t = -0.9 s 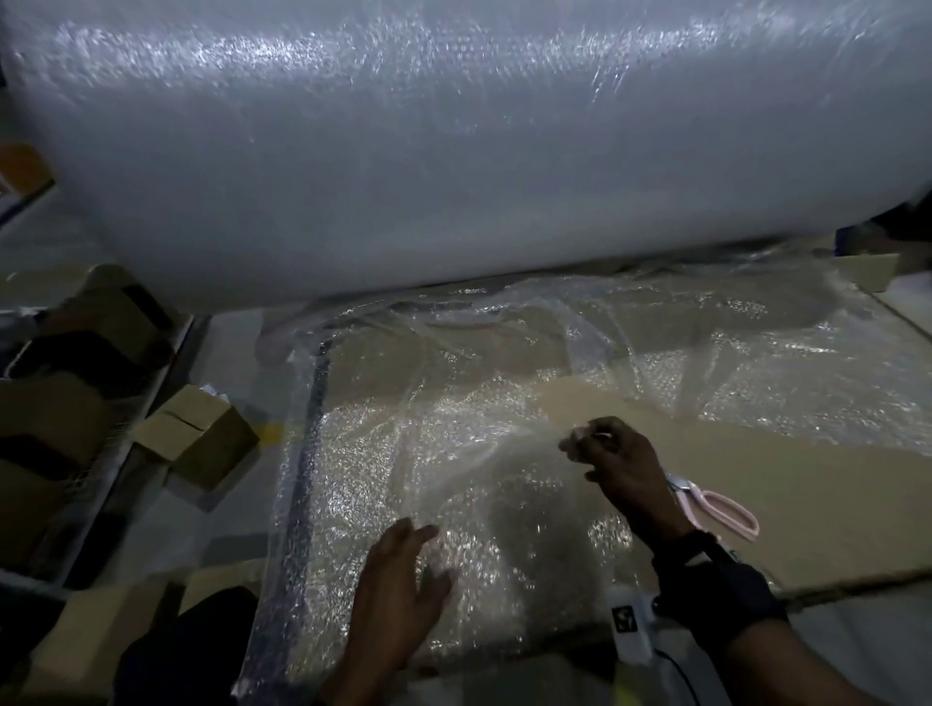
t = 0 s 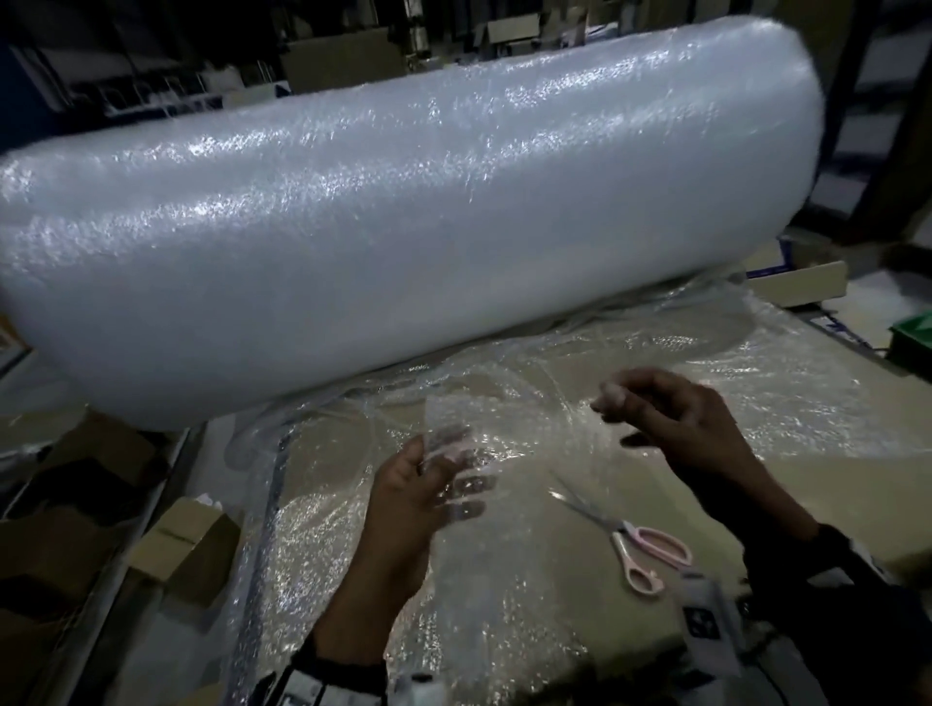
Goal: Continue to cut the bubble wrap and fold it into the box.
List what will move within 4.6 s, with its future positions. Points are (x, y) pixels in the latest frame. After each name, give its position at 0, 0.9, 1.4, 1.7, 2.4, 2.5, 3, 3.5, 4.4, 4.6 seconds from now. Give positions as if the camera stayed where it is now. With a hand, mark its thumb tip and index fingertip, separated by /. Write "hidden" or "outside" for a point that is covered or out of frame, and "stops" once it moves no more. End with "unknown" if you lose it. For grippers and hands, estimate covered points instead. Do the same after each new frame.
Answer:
cut piece of bubble wrap: (510, 524) (597, 566) (573, 537) (598, 551) (600, 539) (600, 540) (611, 508) (593, 456) outside outside
left hand: (460, 454)/(464, 432) (520, 503)/(508, 469) (518, 471)/(480, 409) (597, 488)/(589, 456) (592, 456)/(584, 435) (597, 449)/(588, 411) (576, 405)/(565, 414) (545, 374)/(536, 380) (840, 314)/(834, 330) (928, 272)/(928, 282)
right hand: (610, 396)/(608, 393) (615, 473)/(608, 473) (595, 465)/(595, 460) (581, 483)/(581, 472) (604, 456)/(598, 460) (602, 459)/(595, 458) (595, 503)/(613, 397) (684, 498)/(662, 496) outside outside

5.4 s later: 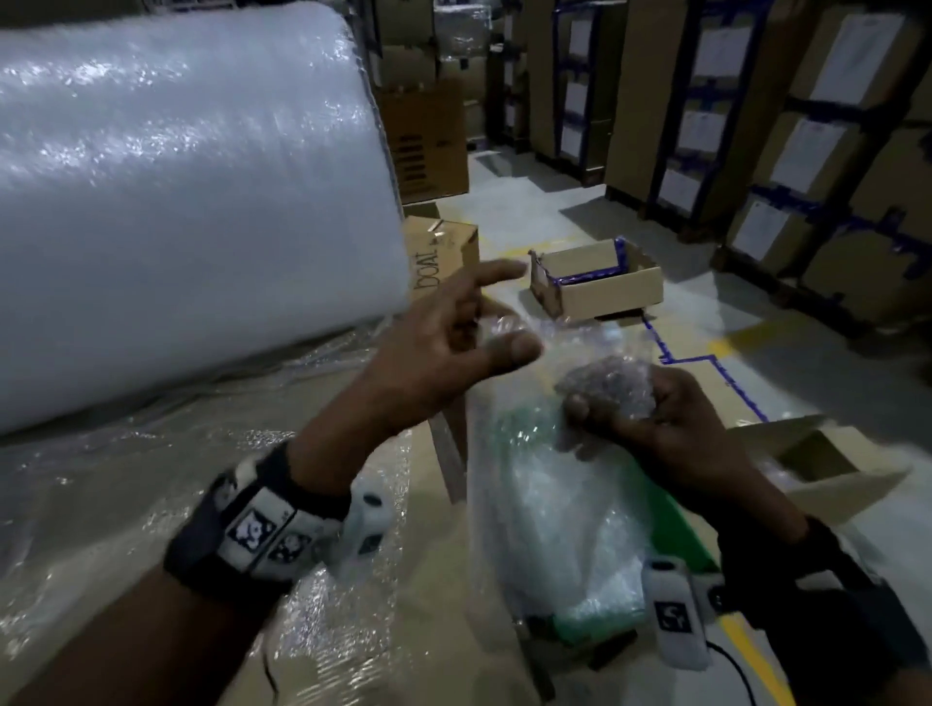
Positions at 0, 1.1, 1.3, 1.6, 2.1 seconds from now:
cut piece of bubble wrap: (558, 466) (585, 514) stops
left hand: (547, 347)/(530, 273) (579, 542)/(556, 531) (573, 545)/(547, 519) (580, 559)/(541, 522) (574, 547)/(548, 512)
right hand: (572, 404)/(567, 399) (595, 474)/(591, 449) (584, 466)/(580, 440) (577, 464)/(592, 443) (599, 509)/(591, 468)

